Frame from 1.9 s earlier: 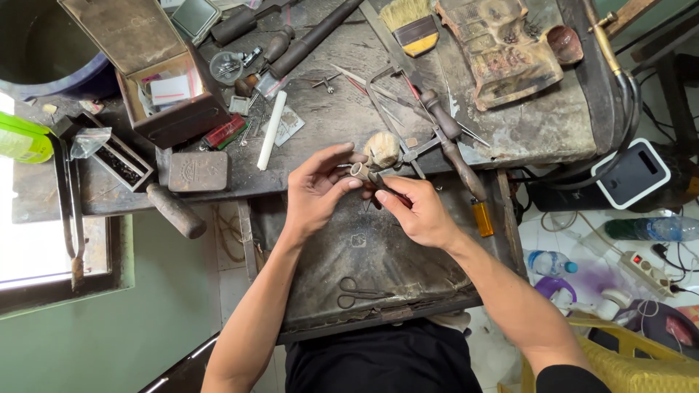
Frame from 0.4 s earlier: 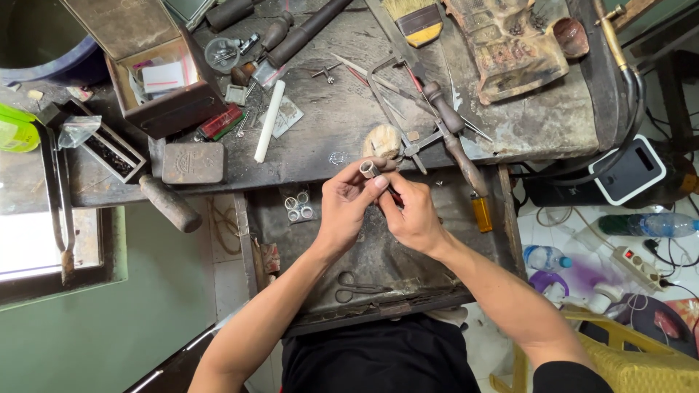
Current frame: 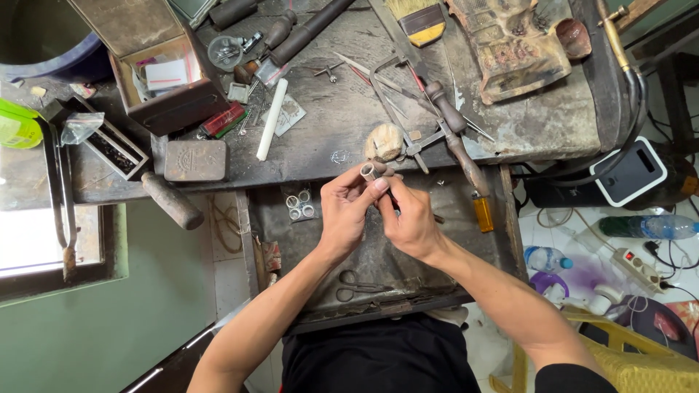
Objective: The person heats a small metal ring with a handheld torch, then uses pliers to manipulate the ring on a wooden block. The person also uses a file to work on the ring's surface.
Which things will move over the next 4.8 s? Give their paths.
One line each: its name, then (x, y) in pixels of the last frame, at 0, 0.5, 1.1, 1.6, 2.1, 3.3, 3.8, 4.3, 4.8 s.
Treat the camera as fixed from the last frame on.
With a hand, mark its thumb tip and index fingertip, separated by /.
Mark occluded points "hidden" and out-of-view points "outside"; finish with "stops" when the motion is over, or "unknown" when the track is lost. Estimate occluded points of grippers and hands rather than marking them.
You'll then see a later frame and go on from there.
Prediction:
left hand: (387, 181)/(383, 166) (388, 184)/(384, 169) (374, 170)/(370, 152) (369, 172)/(353, 160) (398, 185)/(390, 158) (372, 167)/(383, 154) (390, 177)/(383, 152) (363, 161)/(383, 157) (359, 162)/(379, 155)

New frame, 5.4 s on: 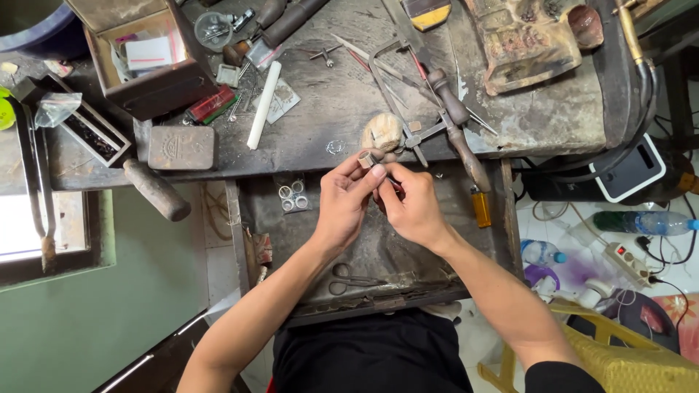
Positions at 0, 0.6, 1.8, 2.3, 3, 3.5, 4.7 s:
small metal ring: (367, 160) (361, 166) (361, 152) (366, 155) (354, 165) (334, 151) (335, 141)
red-handled pliers: (388, 183) (381, 191) (385, 175) (389, 178) (380, 193) (371, 191) (367, 225)
left hand: (382, 169)/(381, 152) (377, 172)/(374, 156) (356, 158)/(356, 139) (378, 177)/(364, 130) (375, 171)/(373, 160) (348, 152)/(342, 137) (339, 145)/(337, 133)
right hand: (381, 171)/(374, 187) (373, 183)/(370, 199) (371, 176)/(359, 179) (382, 173)/(378, 189) (370, 179)/(370, 190) (381, 195)/(369, 193) (353, 206)/(363, 188)

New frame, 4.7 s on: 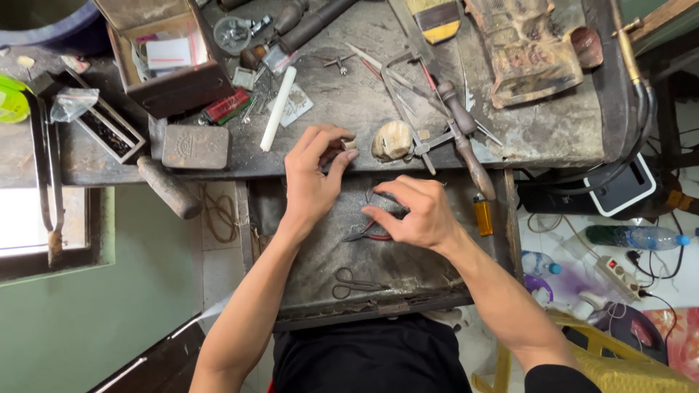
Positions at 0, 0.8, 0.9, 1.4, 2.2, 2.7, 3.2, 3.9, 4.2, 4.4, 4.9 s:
small metal ring: (349, 144) (398, 119) (399, 120) (395, 115) (397, 117) (393, 111) (395, 116) stops
jeweler's saw with wooden handle: (434, 126) (440, 126) (442, 127) (458, 115) (434, 126) (459, 110) (432, 93) (419, 124) stops
left hand: (353, 148)/(352, 136) (395, 120)/(398, 113) (395, 120)/(398, 111) (396, 122)/(392, 107) (400, 120)/(403, 104) (393, 114)/(396, 90) (394, 122)/(398, 99) (396, 119)/(396, 112) (393, 124)/(386, 97) (390, 124)/(381, 101) (391, 124)/(379, 104)
right hand: (364, 208)/(374, 191) (468, 165)/(477, 150) (468, 169)/(478, 152) (449, 190)/(469, 150) (438, 188)/(440, 166) (448, 175)/(456, 156) (433, 149)/(437, 134) (431, 181)/(429, 160) (427, 181)/(422, 160) (428, 183)/(422, 162) (425, 176)/(419, 157)

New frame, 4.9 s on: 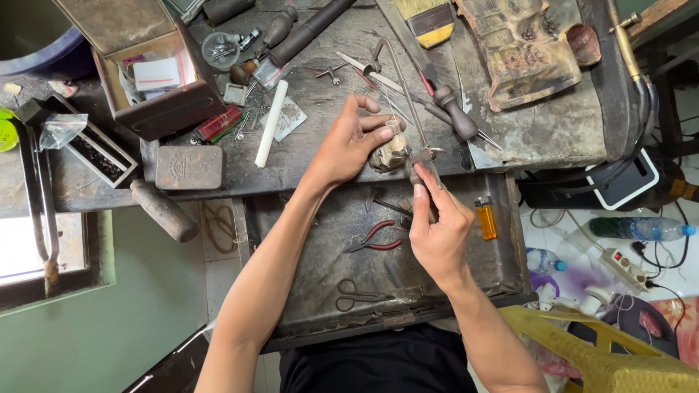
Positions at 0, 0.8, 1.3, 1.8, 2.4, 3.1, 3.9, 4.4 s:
jeweler's saw with wooden handle: (412, 129) (420, 160) (420, 159) (419, 152) (412, 133) (420, 153) (420, 162) (412, 144)
right hand: (423, 185)/(416, 166) (430, 217)/(425, 197) (431, 219)/(424, 199) (430, 213)/(423, 192) (421, 193)/(415, 172) (430, 217)/(423, 198) (430, 222)/(424, 203) (424, 203)/(417, 183)

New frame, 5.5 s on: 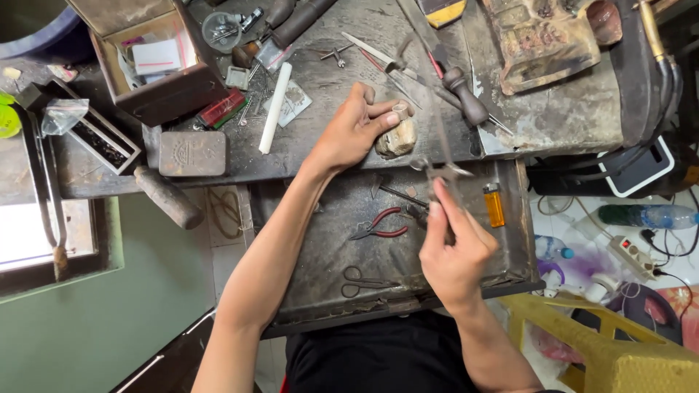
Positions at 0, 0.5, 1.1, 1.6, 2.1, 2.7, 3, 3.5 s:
small metal ring: (401, 110) (389, 109) (378, 102) (377, 100) (389, 123) (393, 157) (397, 161) (399, 166)
red-handled pliers: (380, 226) (380, 226) (377, 224) (375, 221) (401, 175) (410, 186) (412, 191) (410, 196)
jeweler's saw with wooden handle: (431, 136) (446, 100) (448, 105) stops
left hand: (391, 118)/(371, 102) (388, 119)/(377, 82) (379, 99)/(373, 99) (376, 105)/(382, 98) (390, 132)/(380, 121) (394, 167)/(391, 140) (402, 171)/(412, 141) (397, 174)/(418, 164)
right hand: (440, 201)/(436, 180) (471, 137)/(475, 122) (391, 241)/(386, 235) (396, 217)/(376, 202) (402, 173)/(389, 162) (404, 177)/(391, 188) (402, 183)/(391, 199) (404, 185)/(391, 198)

